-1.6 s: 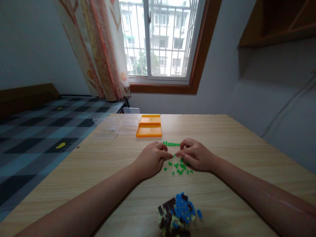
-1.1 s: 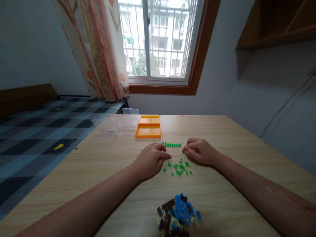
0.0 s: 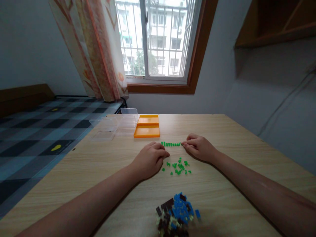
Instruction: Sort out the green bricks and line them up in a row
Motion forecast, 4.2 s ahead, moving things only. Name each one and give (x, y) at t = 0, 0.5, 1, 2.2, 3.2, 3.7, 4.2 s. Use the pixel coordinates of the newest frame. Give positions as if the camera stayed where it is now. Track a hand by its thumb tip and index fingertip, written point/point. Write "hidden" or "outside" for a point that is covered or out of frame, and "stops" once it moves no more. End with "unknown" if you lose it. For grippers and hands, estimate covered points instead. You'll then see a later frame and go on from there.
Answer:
left hand: (162, 157)/(170, 158) (162, 157)/(170, 158) (162, 157)/(170, 158) (162, 158)/(171, 158) (162, 159)/(169, 162) (159, 159)/(168, 164) (161, 167)/(168, 162)
right hand: (185, 145)/(182, 147) (184, 144)/(184, 150) (183, 144)/(185, 151) (184, 143)/(184, 149) (183, 155)/(182, 159) (184, 153)/(184, 160) (184, 156)/(194, 159)

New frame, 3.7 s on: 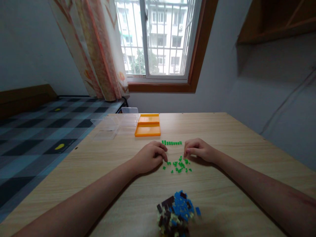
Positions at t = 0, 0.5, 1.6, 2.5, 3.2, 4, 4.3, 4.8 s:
small green brick: (164, 168) (164, 165) (164, 157) (165, 155) hidden hidden (167, 153) (167, 153)
left hand: (160, 157)/(168, 162) (162, 165)/(169, 160) (163, 157)/(168, 154) (162, 156)/(166, 155) (166, 157)/(170, 159) (166, 157)/(173, 159) (164, 160)/(174, 163) (167, 156)/(174, 152)
right hand: (185, 151)/(185, 159) (185, 155)/(194, 158) (191, 177)/(195, 167) (181, 152)/(179, 154) (184, 153)/(180, 156) (185, 157)/(182, 161) (184, 158)/(180, 162) (188, 161)/(185, 165)

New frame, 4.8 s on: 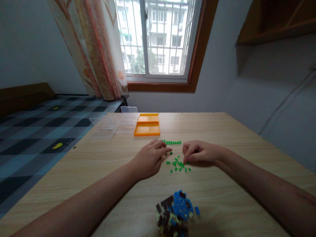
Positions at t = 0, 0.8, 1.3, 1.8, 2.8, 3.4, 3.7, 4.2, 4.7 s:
small green brick: hidden (182, 161) (175, 152) stops
left hand: (167, 155)/(173, 152) (162, 162)/(173, 170) (158, 153)/(165, 159) (146, 135)/(149, 137) (162, 152)/(162, 154) (165, 159)/(169, 161) (167, 161)/(169, 163) (167, 162)/(169, 165) (170, 163)/(174, 163)
right hand: (187, 161)/(184, 165) (186, 158)/(182, 162) (181, 152)/(175, 152) (183, 147)/(178, 149) (182, 146)/(178, 148) (191, 161)/(184, 157) (187, 162)/(183, 160) (188, 160)/(185, 160) (187, 161)/(178, 155)

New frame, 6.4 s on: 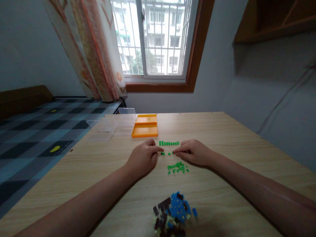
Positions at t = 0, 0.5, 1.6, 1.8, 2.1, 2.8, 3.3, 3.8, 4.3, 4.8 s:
small green brick: (169, 154) (169, 154) (169, 154) (169, 154) (179, 152) (183, 143) (182, 143) hidden hidden hidden
small green brick: (173, 153) (181, 143) hidden hidden (180, 143) stops
small green brick: (164, 155) (164, 155) (164, 155) (164, 155) (164, 155) (164, 155) (164, 155) (164, 155) (164, 154) (172, 153)
right hand: (178, 155)/(173, 155) (185, 145)/(182, 148) (180, 148)/(176, 149) (177, 155)/(170, 154) (183, 152)/(180, 155) (185, 143)/(183, 145) (184, 143)/(183, 146) (176, 153)/(169, 151) (171, 158)/(163, 155) (175, 153)/(173, 155)

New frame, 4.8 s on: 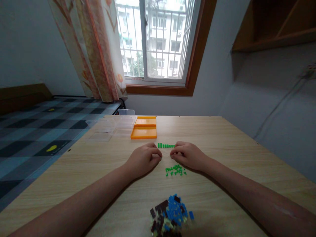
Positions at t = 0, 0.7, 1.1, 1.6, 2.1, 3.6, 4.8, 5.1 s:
small green brick: (171, 156) (185, 146) (183, 146) (183, 146) (183, 146) (183, 146) hidden hidden
right hand: (174, 156)/(172, 157) (187, 144)/(184, 145) (185, 146)/(183, 146) (185, 146)/(182, 146) (185, 146)/(182, 146) (185, 146)/(183, 146) (172, 161)/(167, 161) (173, 162)/(165, 160)

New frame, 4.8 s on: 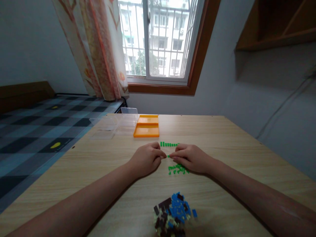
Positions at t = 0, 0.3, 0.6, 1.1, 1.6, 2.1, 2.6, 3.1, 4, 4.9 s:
small green brick: (168, 156) (167, 157) (172, 158) (191, 148) (188, 145) (188, 144) (187, 145) (187, 145) hidden hidden
left hand: (160, 157)/(167, 159) (160, 157)/(167, 159) (160, 157)/(167, 159) (158, 155)/(166, 153) (158, 155)/(166, 153) (158, 155)/(166, 153) (158, 155)/(165, 154) (158, 155)/(166, 154) (167, 164)/(171, 165) (166, 165)/(169, 166)
right hand: (175, 159)/(170, 160) (176, 160)/(168, 158) (178, 160)/(172, 161) (194, 149)/(192, 151) (190, 145)/(188, 147) (191, 143)/(189, 145) (190, 145)/(188, 148) (190, 145)/(188, 148) (188, 149)/(184, 151) (182, 156)/(176, 157)

